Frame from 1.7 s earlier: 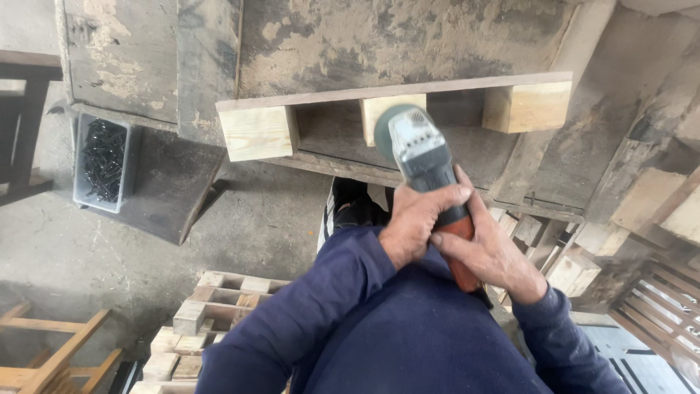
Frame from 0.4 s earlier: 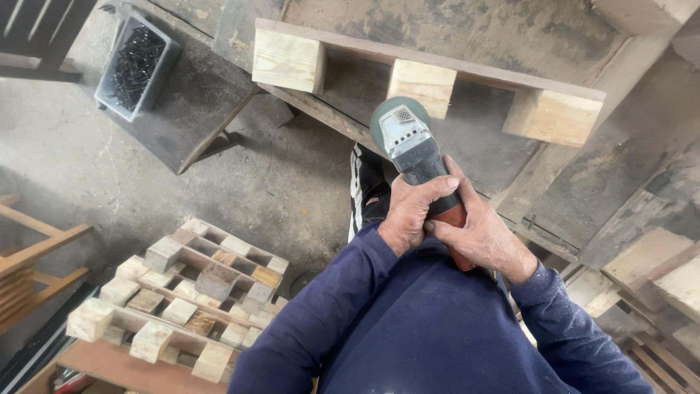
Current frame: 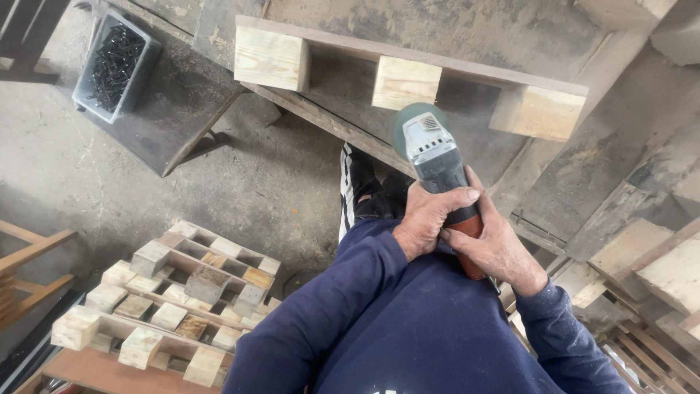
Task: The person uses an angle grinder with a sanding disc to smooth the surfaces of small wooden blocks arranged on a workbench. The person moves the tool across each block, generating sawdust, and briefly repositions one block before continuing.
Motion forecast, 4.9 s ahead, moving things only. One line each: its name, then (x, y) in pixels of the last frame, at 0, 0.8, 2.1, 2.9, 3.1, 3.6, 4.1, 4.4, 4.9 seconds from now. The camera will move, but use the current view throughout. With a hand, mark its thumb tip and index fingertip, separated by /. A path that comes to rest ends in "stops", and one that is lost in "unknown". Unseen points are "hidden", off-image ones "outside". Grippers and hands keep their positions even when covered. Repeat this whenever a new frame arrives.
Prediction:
orange and grey angle grinder: (444, 178) (434, 161) (450, 165) (422, 148) (431, 147) (475, 150) (443, 139) (516, 165) (593, 185)
left hand: (472, 193)/(466, 178) (460, 179)/(458, 169) (473, 182)/(470, 170) (447, 167)/(445, 155) (454, 165)/(451, 155) (495, 170)/(489, 157) (471, 152)/(466, 143) (542, 185)/(531, 173) (623, 205)/(607, 192)
right hand: (445, 235)/(471, 167) (429, 224)/(465, 155) (434, 219)/(479, 162) (408, 210)/(453, 147) (416, 205)/(461, 145) (453, 204)/(505, 144) (444, 201)/(475, 132) (503, 220)/(548, 166) (576, 232)/(622, 185)

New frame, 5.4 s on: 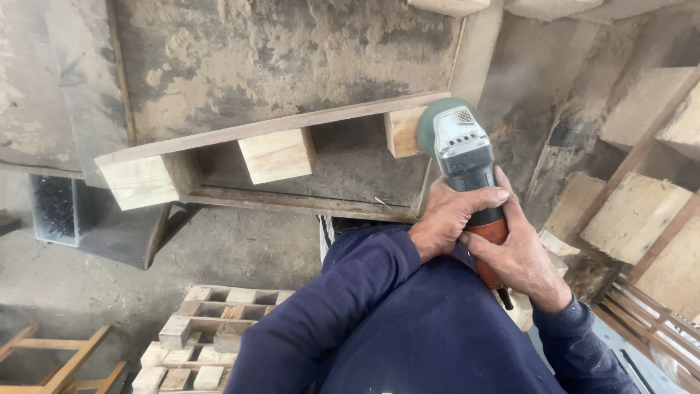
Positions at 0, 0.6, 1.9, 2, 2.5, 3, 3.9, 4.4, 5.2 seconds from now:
orange and grey angle grinder: (471, 181) (480, 174) (454, 184) (444, 184) (427, 209) (417, 216) (421, 224) (419, 233) (450, 228)
left hand: (497, 191)/(487, 174) (511, 191)/(498, 175) (482, 200)/(474, 185) (472, 205)/(466, 190) (456, 220)/(452, 203) (442, 228)/(438, 210) (448, 247)/(447, 226) (443, 252)/(438, 233) (478, 250)/(472, 227)
right hand: (461, 234)/(495, 165) (475, 233)/(511, 166) (451, 243)/(483, 177) (443, 246)/(474, 179) (424, 266)/(455, 193) (415, 271)/(447, 202) (415, 282)/(452, 216) (415, 290)/(445, 223) (444, 282)/(481, 219)

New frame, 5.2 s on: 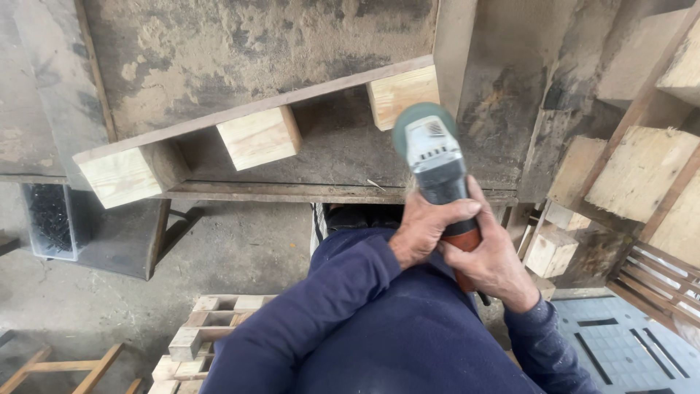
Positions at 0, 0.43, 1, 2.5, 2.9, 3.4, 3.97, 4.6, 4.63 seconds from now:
orange and grey angle grinder: (443, 188) (444, 180) (485, 170) (490, 153) (432, 153) (457, 155) (426, 146) (453, 147) (455, 147)
left hand: (474, 206)/(466, 185) (473, 192)/(462, 172) (517, 183)/(510, 168) (517, 168)/(506, 151) (460, 163)/(455, 150) (488, 167)/(481, 152) (459, 157)/(453, 144) (483, 153)/(473, 139) (486, 154)/(477, 140)
right hand: (444, 245)/(474, 176) (446, 232)/(471, 164) (478, 222)/(516, 159) (479, 208)/(520, 142) (440, 210)/(460, 138) (462, 210)/(489, 141) (440, 207)/(459, 131) (459, 202)/(484, 130) (460, 202)/(488, 131)

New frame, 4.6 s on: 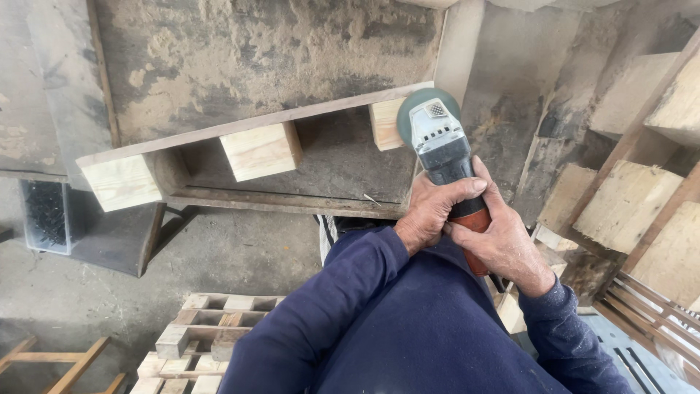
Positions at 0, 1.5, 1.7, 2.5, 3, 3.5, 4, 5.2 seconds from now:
orange and grey angle grinder: (450, 172) (436, 163) (445, 159) (455, 170) (478, 161) (469, 183) (446, 177) (416, 168)
left hand: (479, 182)/(471, 166) (464, 172)/(458, 159) (475, 169)/(465, 153) (487, 184)/(477, 168) (509, 170)/(502, 157) (501, 193)/(489, 181) (478, 178)/(471, 168) (440, 172)/(441, 164)
right hand: (452, 226)/(482, 158) (441, 220)/(466, 147) (451, 218)/(476, 146) (461, 229)/(487, 157) (475, 217)/(510, 150) (470, 242)/(499, 174) (450, 231)/(475, 156) (402, 219)/(442, 152)

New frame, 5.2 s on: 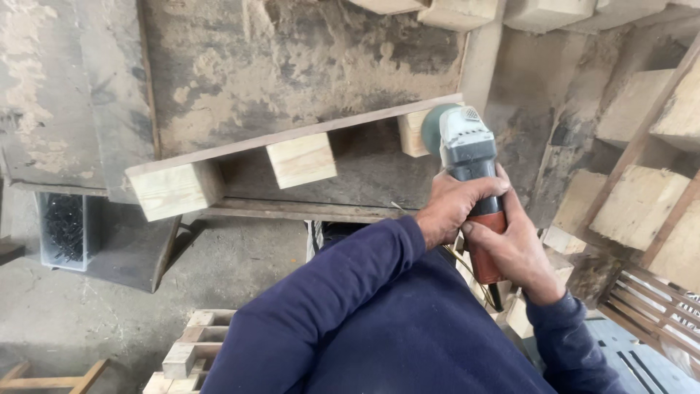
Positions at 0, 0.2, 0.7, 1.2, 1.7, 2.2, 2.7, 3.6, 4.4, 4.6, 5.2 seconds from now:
orange and grey angle grinder: (475, 175) (426, 171) (400, 175) (511, 184) (497, 196) (524, 188) (524, 212) (419, 223) (452, 233) (450, 258) (450, 266)
wooden plank with three blocks: (299, 150) (299, 150) (299, 150) (299, 150) (299, 150) (299, 150) (299, 150) (299, 150) (306, 124) (325, 117) (179, 98)
left hand: (501, 178)/(495, 173) (448, 184)/(446, 175) (425, 187)/(422, 175) (536, 198)/(526, 184) (536, 214)/(523, 199) (554, 210)/(540, 188) (545, 247)/(530, 196) (364, 303)/(382, 276) (343, 146)/(329, 109) (361, 112)/(361, 96) (23, 91)/(19, 48)
right hand: (465, 220)/(499, 161) (420, 228)/(452, 168) (403, 233)/(430, 164) (500, 233)/(535, 180) (495, 249)/(517, 197) (505, 234)/(541, 185) (488, 232)/(518, 206) (429, 229)/(415, 202) (462, 243)/(449, 211) (458, 267)/(440, 235) (451, 278)/(448, 237)

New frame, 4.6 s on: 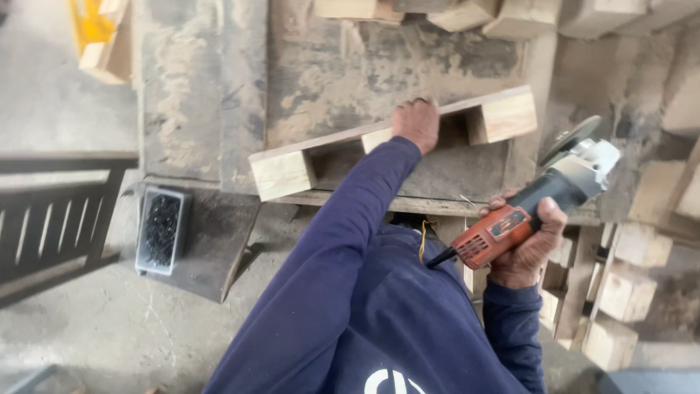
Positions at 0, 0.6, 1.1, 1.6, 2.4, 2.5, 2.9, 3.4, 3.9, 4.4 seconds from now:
orange and grey angle grinder: (538, 200) (539, 207) (535, 195) (536, 196) (563, 233) (557, 235) (521, 210) (400, 150) (365, 144) (342, 223)
wooden plank with three blocks: (388, 137) (311, 102) (366, 126) (371, 136) (405, 139) (400, 137) (376, 143) stops
left hand: (429, 117)/(428, 106) (283, 60)/(276, 43) (308, 144)/(313, 127) (379, 195)/(346, 136) (402, 175)/(400, 115) (396, 178)/(397, 116) (417, 215)/(409, 185) (405, 247)/(378, 196) (387, 239)/(363, 201) (329, 244)/(343, 218)
right hand: (549, 201)/(523, 187) (544, 211)/(531, 188) (536, 206)/(522, 180) (537, 203)/(523, 178) (559, 238)/(551, 214) (556, 242)/(549, 216) (504, 218)/(505, 203) (385, 168)/(382, 160) (358, 159)/(356, 152) (329, 244)/(342, 211)

